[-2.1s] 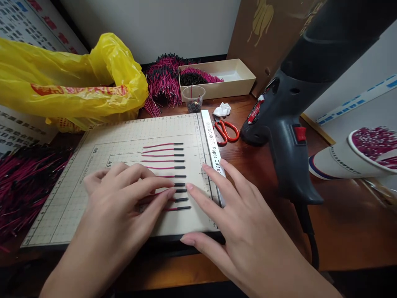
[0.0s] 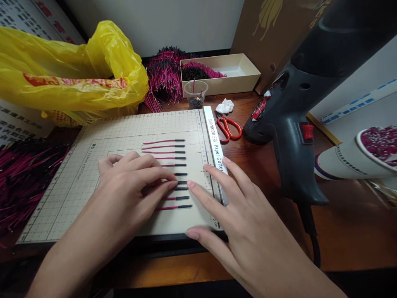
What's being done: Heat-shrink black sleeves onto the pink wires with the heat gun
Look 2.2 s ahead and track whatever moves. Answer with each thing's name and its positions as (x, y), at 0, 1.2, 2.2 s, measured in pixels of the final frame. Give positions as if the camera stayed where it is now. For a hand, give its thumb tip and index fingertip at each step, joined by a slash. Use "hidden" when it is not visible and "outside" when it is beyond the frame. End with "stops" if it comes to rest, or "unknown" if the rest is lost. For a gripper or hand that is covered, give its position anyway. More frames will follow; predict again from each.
black heat gun: (306, 84) (308, 82) (350, 33)
left hand: (172, 175)/(176, 185) (111, 192)/(122, 192) (129, 187)/(136, 192)
right hand: (187, 223)/(187, 185) (284, 158)/(299, 127) outside/(277, 39)

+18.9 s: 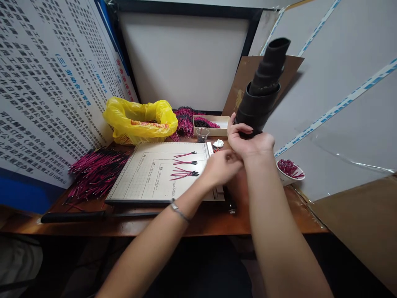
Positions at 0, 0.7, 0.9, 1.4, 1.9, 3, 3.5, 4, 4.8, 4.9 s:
black heat gun: (253, 118) (256, 134) (254, 135) (251, 139) stops
bunch of pink wires with black sleeves: (184, 166) (185, 170) (187, 173) (189, 181) stops
left hand: (243, 158)/(240, 160) (189, 160)/(187, 157) (180, 167)/(183, 173) (186, 181)/(188, 183) (184, 179)/(187, 183) (187, 178)/(188, 182) (185, 175)/(185, 178) (183, 176)/(185, 175) stops
right hand: (252, 127)/(248, 111) (256, 128)/(246, 127) (253, 143)/(249, 129) (204, 184)/(206, 172) (201, 186)/(202, 178) (199, 187)/(198, 177) stops

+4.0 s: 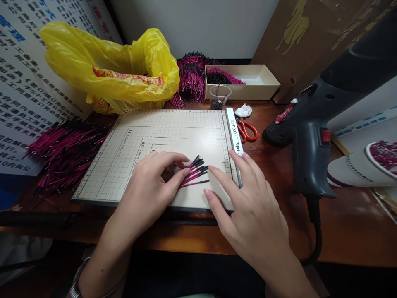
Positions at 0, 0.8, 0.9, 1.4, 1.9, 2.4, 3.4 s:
left hand: (186, 168)/(189, 164) (186, 166)/(188, 162) (186, 166)/(187, 164) (192, 172)/(189, 171) (189, 167)/(188, 171) (186, 164)/(187, 168) (176, 176)/(187, 182)

